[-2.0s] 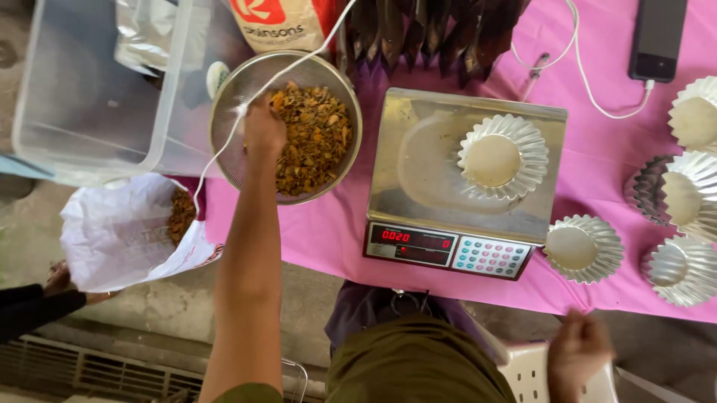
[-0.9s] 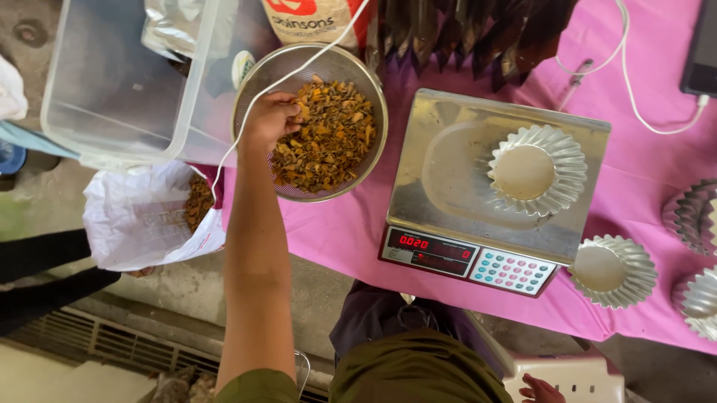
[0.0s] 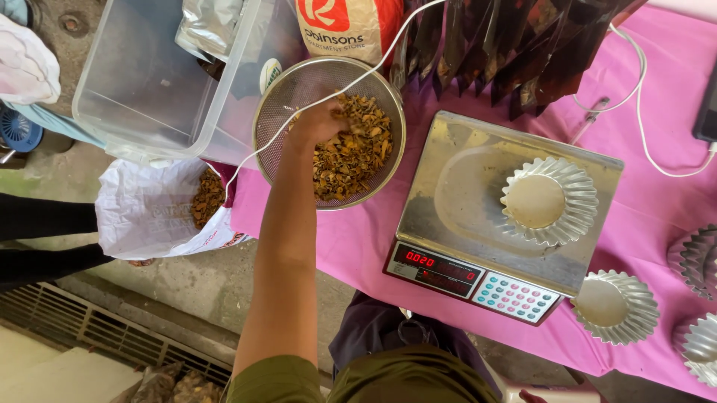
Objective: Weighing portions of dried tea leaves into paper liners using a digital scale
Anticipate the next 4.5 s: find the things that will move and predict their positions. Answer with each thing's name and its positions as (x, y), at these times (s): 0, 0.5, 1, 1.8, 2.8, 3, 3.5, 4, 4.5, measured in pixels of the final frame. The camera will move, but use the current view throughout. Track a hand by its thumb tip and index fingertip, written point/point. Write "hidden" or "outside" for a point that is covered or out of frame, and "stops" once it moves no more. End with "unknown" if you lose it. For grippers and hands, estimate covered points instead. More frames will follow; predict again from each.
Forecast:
handful of dried tea leaves: (336, 115) (327, 135) (324, 145) (321, 149) (319, 144) (321, 144) (316, 145) (339, 136) (565, 179)
left hand: (352, 127)/(345, 116) (334, 131)/(339, 129) (332, 141)/(335, 138) (331, 140)/(329, 138) (331, 138)/(328, 136) (332, 139)/(334, 136) (327, 142)/(330, 136) (358, 133)/(360, 127) (568, 198)/(564, 206)

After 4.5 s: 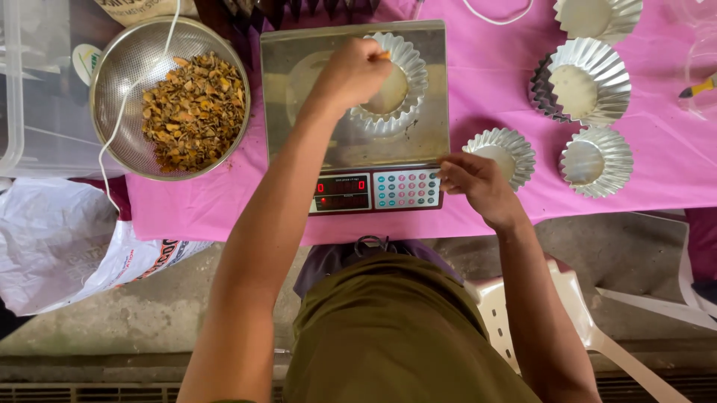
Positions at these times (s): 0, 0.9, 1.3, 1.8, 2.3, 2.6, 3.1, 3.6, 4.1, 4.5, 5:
handful of dried tea leaves: (382, 56) (360, 101) (360, 101) (360, 101) (360, 101) (360, 101) hidden hidden hidden hidden hidden
handful of dried tea leaves: hidden hidden hidden hidden (170, 100) (241, 88) (359, 88) hidden hidden hidden hidden
left hand: (383, 69)/(373, 75) (234, 87)/(243, 80) (167, 124)/(175, 121) (204, 117)/(196, 106) (184, 111)/(179, 100) (254, 102)/(251, 84) (334, 87)/(342, 59) (186, 95)/(184, 95) (187, 139)/(183, 134) (165, 138)/(171, 134) (198, 153)/(188, 138)
right hand: (445, 166)/(436, 163) (404, 96)/(392, 97) (438, 203)/(434, 221) (454, 242)/(450, 253) (454, 240)/(448, 249) stops

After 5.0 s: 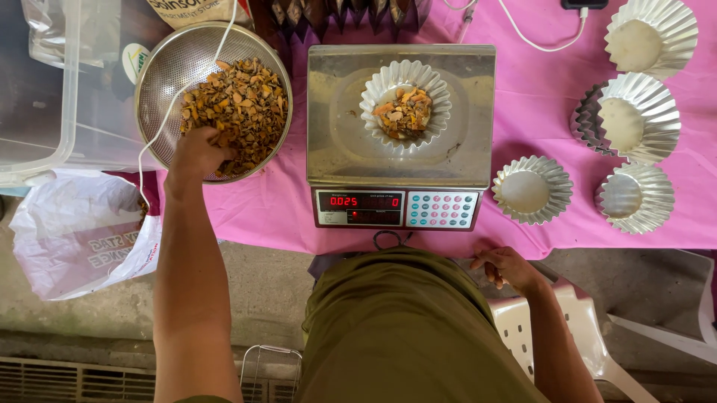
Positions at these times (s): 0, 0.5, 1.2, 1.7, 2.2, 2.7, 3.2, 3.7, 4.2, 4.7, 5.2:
handful of dried tea leaves: hidden (201, 140) (370, 92) (405, 103) hidden hidden hidden hidden hidden hidden hidden
left hand: (234, 153)/(224, 136) (209, 143)/(202, 129) (379, 108)/(382, 82) (386, 95)/(392, 74) (261, 91)/(259, 79) (246, 144)/(238, 131) (225, 137)/(223, 130) (202, 133)/(205, 120) (208, 133)/(204, 119) (206, 124)/(201, 111) (206, 122)/(203, 110)

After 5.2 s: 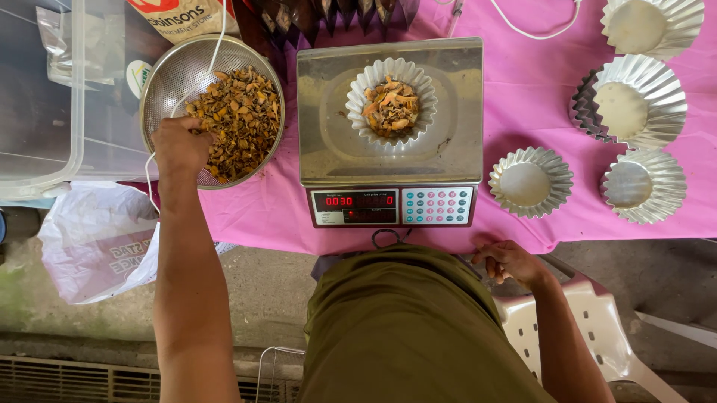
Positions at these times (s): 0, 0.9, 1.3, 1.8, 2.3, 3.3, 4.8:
handful of dried tea leaves: (204, 130) (391, 104) (393, 100) (386, 96) (384, 97) (400, 106) hidden
left hand: (206, 134)/(203, 122) (396, 117)/(396, 93) (395, 109)/(399, 102) (392, 104)/(393, 102) (389, 105)/(391, 101) (387, 124)/(388, 62) (393, 68)/(401, 57)

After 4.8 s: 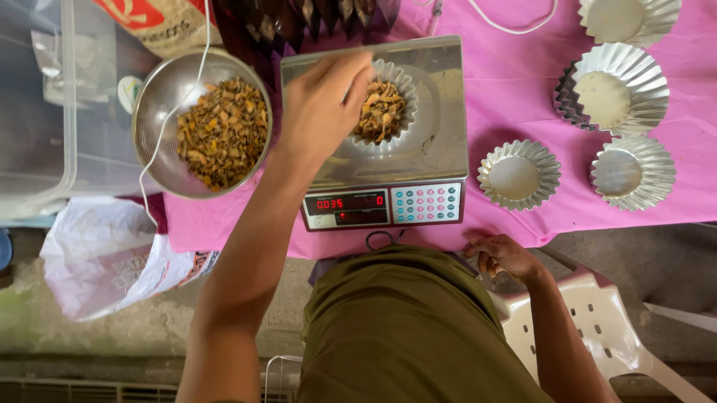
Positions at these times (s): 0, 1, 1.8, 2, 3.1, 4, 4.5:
fluted metal tin: (384, 105) (387, 109) (673, 197) (704, 174) outside stops
fluted metal tin: (519, 175) (519, 175) (519, 175) (519, 175) (516, 166) (377, 113) (377, 113)
left hand: (364, 68)/(370, 56) (348, 117)/(346, 109) (669, 207)/(639, 183) (613, 234)/(596, 218) (470, 235)/(458, 225) (221, 187)/(234, 186) (240, 115)/(198, 99)
right hand: (476, 245)/(466, 257) (481, 258)/(477, 266) (711, 224)/(700, 226) outside (538, 185)/(542, 181) (417, 118)/(429, 115) (497, 250)/(484, 265)

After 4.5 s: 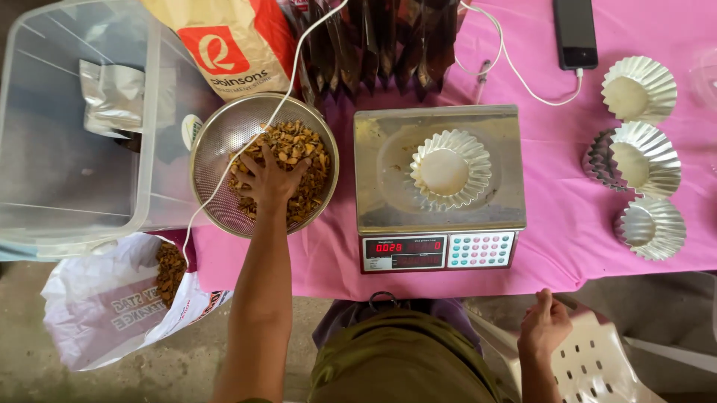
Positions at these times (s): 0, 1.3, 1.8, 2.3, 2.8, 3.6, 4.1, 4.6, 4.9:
handful of dried tea leaves: hidden (240, 152) (216, 148) (227, 161) (231, 170) (249, 175) (267, 177) (272, 165) (426, 162)
left hand: (307, 161)/(262, 143) (258, 160)/(255, 150) (245, 154)/(241, 146) (257, 165)/(250, 157) (248, 155)/(245, 158) (268, 181)/(261, 178) (285, 192)/(283, 179) (293, 180)/(288, 161) (437, 177)/(450, 165)
right hand: (544, 294)/(535, 309) (528, 282)/(515, 301) (524, 281)/(513, 294) stops

